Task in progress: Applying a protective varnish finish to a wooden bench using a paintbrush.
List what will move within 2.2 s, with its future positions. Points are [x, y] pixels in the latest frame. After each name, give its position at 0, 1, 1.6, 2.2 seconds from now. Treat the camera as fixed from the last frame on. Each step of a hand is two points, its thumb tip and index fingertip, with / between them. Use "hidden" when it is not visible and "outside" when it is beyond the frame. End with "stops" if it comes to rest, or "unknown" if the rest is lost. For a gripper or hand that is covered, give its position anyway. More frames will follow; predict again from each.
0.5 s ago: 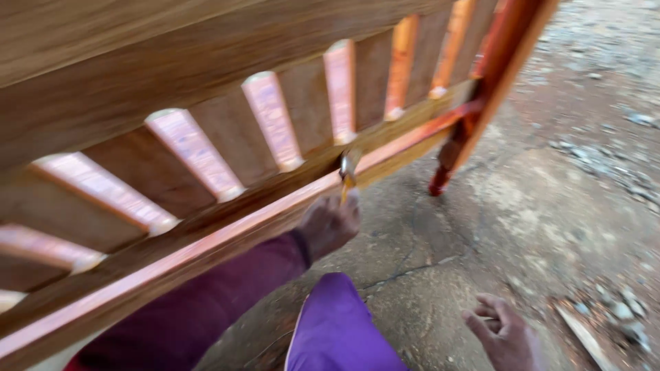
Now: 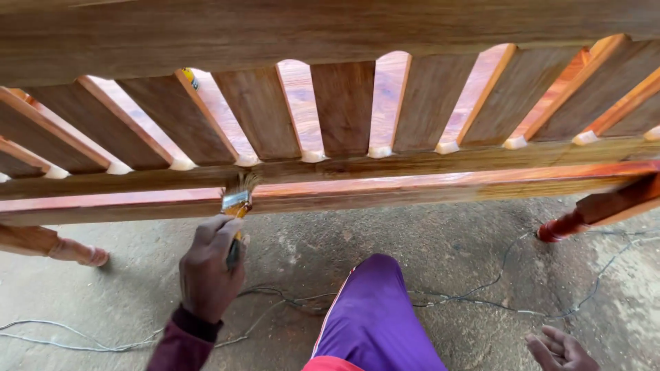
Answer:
paintbrush with yellow and black handle: [236, 213] [227, 233] [155, 242] [286, 236]
left hand: [239, 236]/[236, 219] [220, 265]/[228, 270] [135, 261]/[137, 265] [270, 266]/[275, 269]
right hand: [530, 339]/[548, 331] [507, 325]/[521, 320] [511, 325]/[525, 319] [547, 359]/[563, 353]

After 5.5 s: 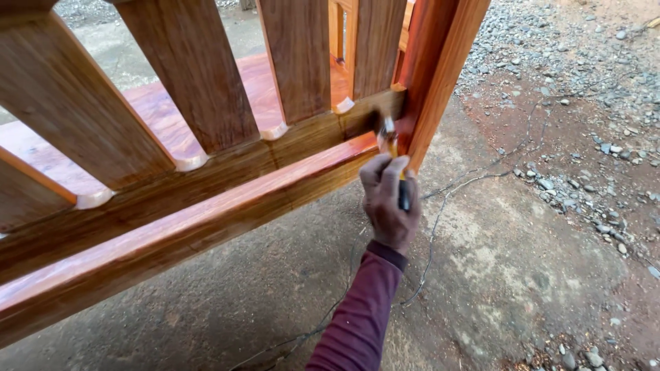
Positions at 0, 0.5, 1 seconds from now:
paintbrush with yellow and black handle: [393, 150] [297, 194] [393, 134]
left hand: [404, 170]/[399, 158] [318, 207]/[311, 201] [378, 150]/[392, 149]

